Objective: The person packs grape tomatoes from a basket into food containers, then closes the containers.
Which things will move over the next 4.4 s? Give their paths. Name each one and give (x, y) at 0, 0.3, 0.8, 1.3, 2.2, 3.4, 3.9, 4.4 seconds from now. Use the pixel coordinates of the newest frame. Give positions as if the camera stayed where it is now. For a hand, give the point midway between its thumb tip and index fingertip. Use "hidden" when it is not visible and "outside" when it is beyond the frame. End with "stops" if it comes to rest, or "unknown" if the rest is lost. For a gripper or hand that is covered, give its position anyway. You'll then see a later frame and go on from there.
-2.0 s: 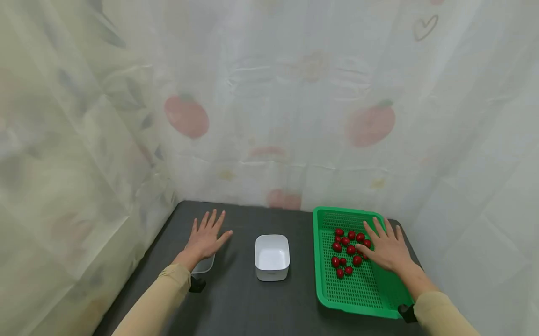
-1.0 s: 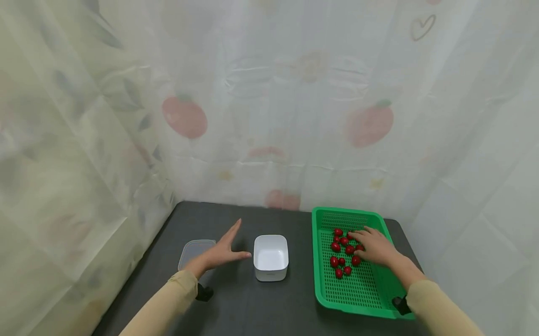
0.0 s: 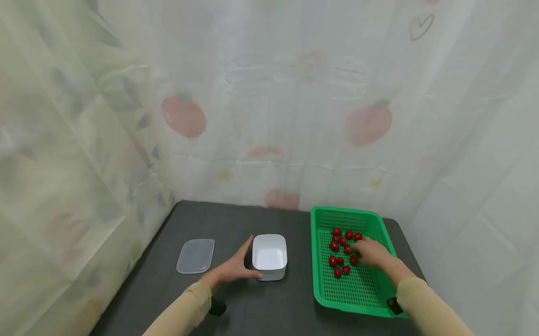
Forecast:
red grape tomato: (354, 259) (354, 259) (354, 259) (355, 263) (353, 261) (296, 231) (275, 238) (265, 244)
right hand: (349, 258) (351, 261) (352, 264) (352, 270) (349, 270) (290, 234) (269, 241) (258, 246)

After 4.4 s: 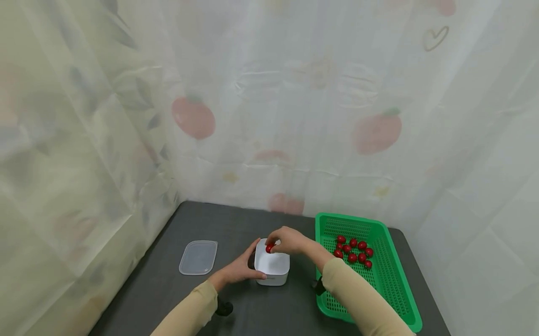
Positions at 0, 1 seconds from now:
red grape tomato: (269, 248) (264, 260)
right hand: (262, 250) (257, 262)

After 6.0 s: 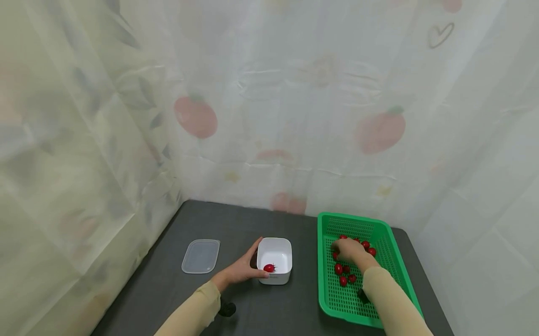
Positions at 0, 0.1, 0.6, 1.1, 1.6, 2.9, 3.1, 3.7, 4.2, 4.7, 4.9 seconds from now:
red grape tomato: (336, 254) (336, 254) (336, 255) (336, 250) (335, 239) (293, 233) (287, 237) (276, 244) (271, 251) (265, 264) (265, 264)
right hand: (330, 255) (331, 256) (330, 258) (332, 253) (329, 240) (286, 235) (280, 238) (269, 246) (265, 252) stops

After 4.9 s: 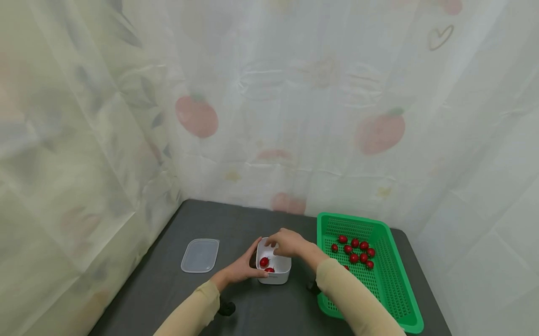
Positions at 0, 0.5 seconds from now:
right hand: (264, 251) (271, 239)

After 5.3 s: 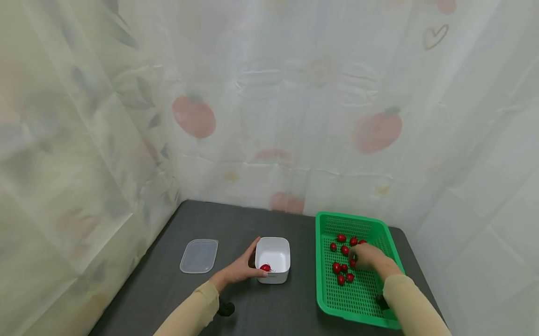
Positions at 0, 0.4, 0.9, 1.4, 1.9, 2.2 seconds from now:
red grape tomato: (353, 262) (351, 248) (334, 236) (312, 235) (297, 237) (288, 239)
right hand: (349, 264) (346, 250) (328, 238) (306, 236) (290, 239) (282, 240)

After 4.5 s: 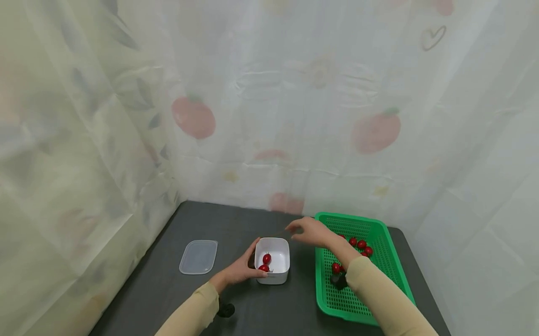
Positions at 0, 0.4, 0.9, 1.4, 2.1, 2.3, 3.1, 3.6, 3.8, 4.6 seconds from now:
red grape tomato: (336, 268) (336, 268) (336, 268) (336, 268) (336, 268) (336, 268) (335, 269) (334, 270) (334, 270) (333, 247)
right hand: (283, 236) (303, 233) (319, 239) (329, 254) (333, 264) (333, 266) (331, 268) (330, 272) (330, 272) (327, 250)

